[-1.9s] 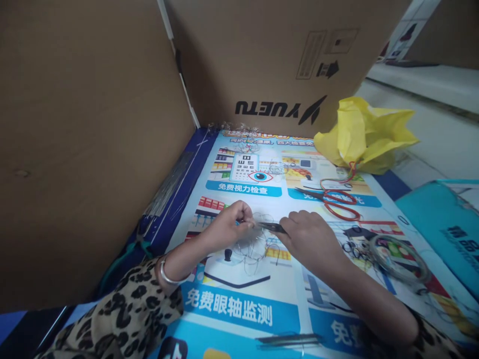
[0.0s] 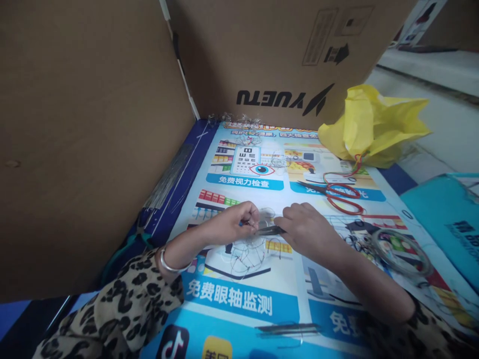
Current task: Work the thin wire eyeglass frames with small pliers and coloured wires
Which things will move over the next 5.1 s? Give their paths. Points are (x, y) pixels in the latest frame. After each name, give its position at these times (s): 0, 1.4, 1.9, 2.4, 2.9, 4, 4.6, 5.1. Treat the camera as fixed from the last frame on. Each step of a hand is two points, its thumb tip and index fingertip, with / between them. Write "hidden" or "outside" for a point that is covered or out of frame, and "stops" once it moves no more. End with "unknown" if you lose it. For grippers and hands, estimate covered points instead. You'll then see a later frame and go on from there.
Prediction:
small needle-nose pliers: (272, 230) (272, 235) (279, 228) (282, 229) (276, 229) (276, 227) (301, 247) (292, 246)
thin looped wire frame: (248, 250) (246, 253) (247, 249) (250, 245) (250, 248) (250, 245) (251, 232) (250, 232)
left hand: (257, 231)/(258, 224) (255, 237)/(257, 231) (257, 231)/(255, 224) (258, 226)/(255, 222) (258, 226)/(258, 223) (256, 225)/(257, 223) (246, 211)/(244, 212) (244, 213)/(244, 213)
right hand: (283, 226)/(282, 230) (281, 226)/(285, 232) (288, 220)/(293, 228) (295, 224)/(299, 231) (291, 227)/(292, 232) (288, 225)/(290, 228) (306, 248)/(315, 248) (317, 246)/(313, 253)

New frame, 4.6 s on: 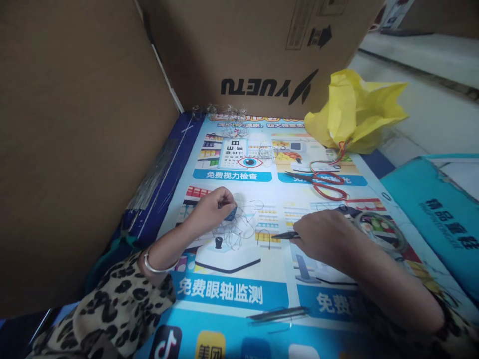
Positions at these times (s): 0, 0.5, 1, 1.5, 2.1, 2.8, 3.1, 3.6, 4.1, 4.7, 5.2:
small needle-nose pliers: (289, 235) (280, 235) (279, 237) (287, 232) (280, 232) (283, 226) (280, 234) (279, 234) (276, 192) (307, 149) (262, 178)
short piece of thin wire: hidden hidden hidden hidden hidden hidden hidden hidden (258, 182) (244, 129) (246, 141)
left hand: (234, 205)/(232, 206) (232, 206)/(232, 206) (231, 207)/(234, 206) (231, 206)/(234, 203) (233, 208)/(236, 202) (230, 202)/(233, 198) (230, 204)/(235, 203) (236, 214)/(240, 216) (265, 198)/(263, 175) (245, 118)/(260, 130) (244, 132)/(252, 139)
right hand: (294, 236)/(303, 235) (303, 233)/(300, 240) (299, 235)/(298, 243) (304, 228)/(306, 235) (302, 231)/(301, 238) (302, 227)/(300, 232) (301, 236)/(299, 240) (300, 243)/(298, 242) (298, 200)/(294, 200) (287, 146)/(270, 171) (253, 182)/(261, 205)

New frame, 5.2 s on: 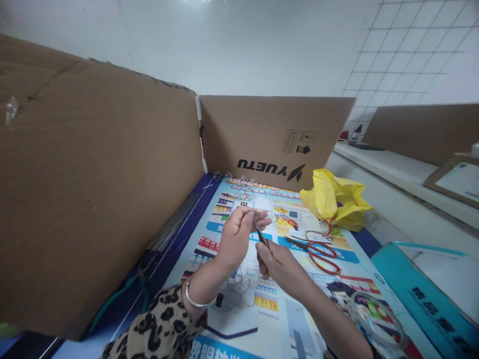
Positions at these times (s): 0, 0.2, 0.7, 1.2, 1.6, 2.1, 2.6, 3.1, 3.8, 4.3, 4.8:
short piece of thin wire: (254, 216) (254, 217) (255, 217) (256, 218) (257, 219) (257, 223) (258, 222) (259, 223) (260, 223) stops
right hand: (256, 242)/(260, 263) (256, 241)/(259, 263) (257, 240)/(260, 262) (258, 238)/(261, 262) (258, 239)/(261, 261) (256, 242)/(261, 254) (258, 239)/(261, 258) (259, 238)/(260, 256) (258, 237)/(262, 257) (257, 240)/(259, 252) (258, 243)/(261, 248)

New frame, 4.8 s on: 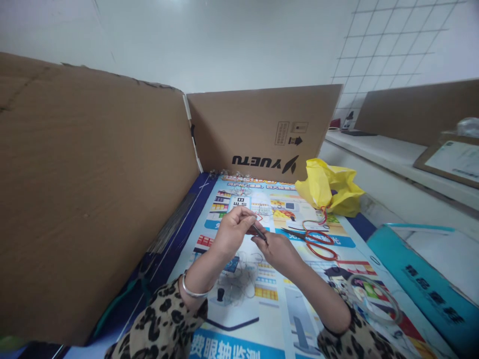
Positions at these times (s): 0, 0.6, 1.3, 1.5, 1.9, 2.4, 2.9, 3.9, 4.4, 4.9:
short piece of thin wire: (254, 219) (253, 216) (249, 218) (250, 219) (250, 219) (249, 220) (249, 221) (248, 227) stops
left hand: (257, 217)/(253, 217) (252, 212)/(252, 216) (249, 212)/(253, 216) (251, 214)/(255, 219) (252, 214)/(257, 220) (249, 220)/(254, 221) (247, 221)/(252, 222) (247, 224)/(250, 228) (252, 218)/(253, 229) (246, 217)/(243, 230)
right hand: (254, 237)/(258, 241) (255, 232)/(260, 246) (249, 237)/(256, 257) (249, 237)/(255, 257) (250, 236)/(256, 254) (250, 237)/(259, 258) (250, 236)/(259, 255) (255, 243)/(265, 249) (254, 241)/(262, 251) (271, 233)/(275, 230)

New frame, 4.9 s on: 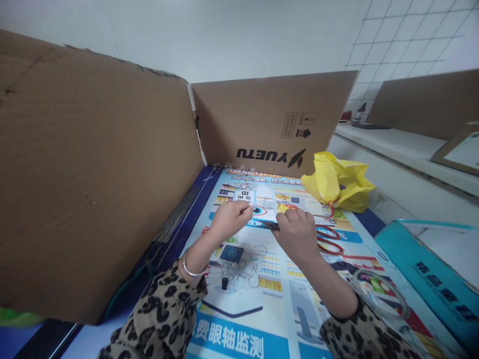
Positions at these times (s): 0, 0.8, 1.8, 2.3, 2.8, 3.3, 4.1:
left hand: (252, 209)/(248, 221) (257, 216)/(259, 224) (263, 219)/(261, 225) (261, 216)/(259, 221) (262, 214)/(261, 221) (260, 211)/(262, 217) (260, 216)/(263, 224)
right hand: (276, 225)/(280, 223) (277, 224)/(280, 226) (276, 225)/(278, 228) (265, 228)/(271, 236) (260, 229)/(269, 243) (270, 225)/(274, 230) (271, 230)/(273, 230)

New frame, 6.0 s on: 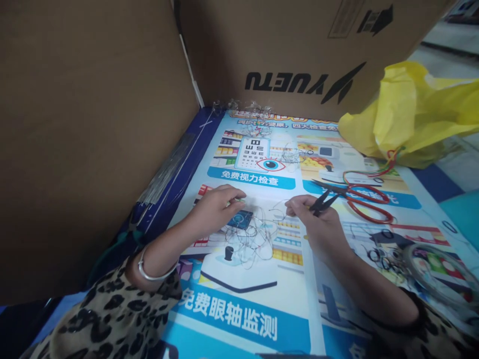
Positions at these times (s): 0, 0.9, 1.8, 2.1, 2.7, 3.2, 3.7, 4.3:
small needle-nose pliers: (322, 203) (309, 212) (305, 222) (305, 225) (301, 233) (298, 241) (301, 238) (324, 215)
thin looped wire frame: (254, 233) (255, 236) (257, 239) (257, 240) (257, 246) (259, 250) (259, 252) (257, 245)
left hand: (243, 203)/(246, 198) (244, 209)/(247, 212) (246, 212)/(248, 219) (246, 213)/(248, 219) (247, 217)/(248, 227) (247, 220)/(249, 227) (248, 221)/(249, 229) (243, 214)/(244, 222)
right hand: (293, 200)/(290, 207) (282, 209)/(282, 215) (284, 216)/(282, 220) (283, 217)/(280, 219) (280, 221)/(274, 221) (279, 225)/(271, 224) (281, 223)/(274, 223) (293, 213)/(289, 218)

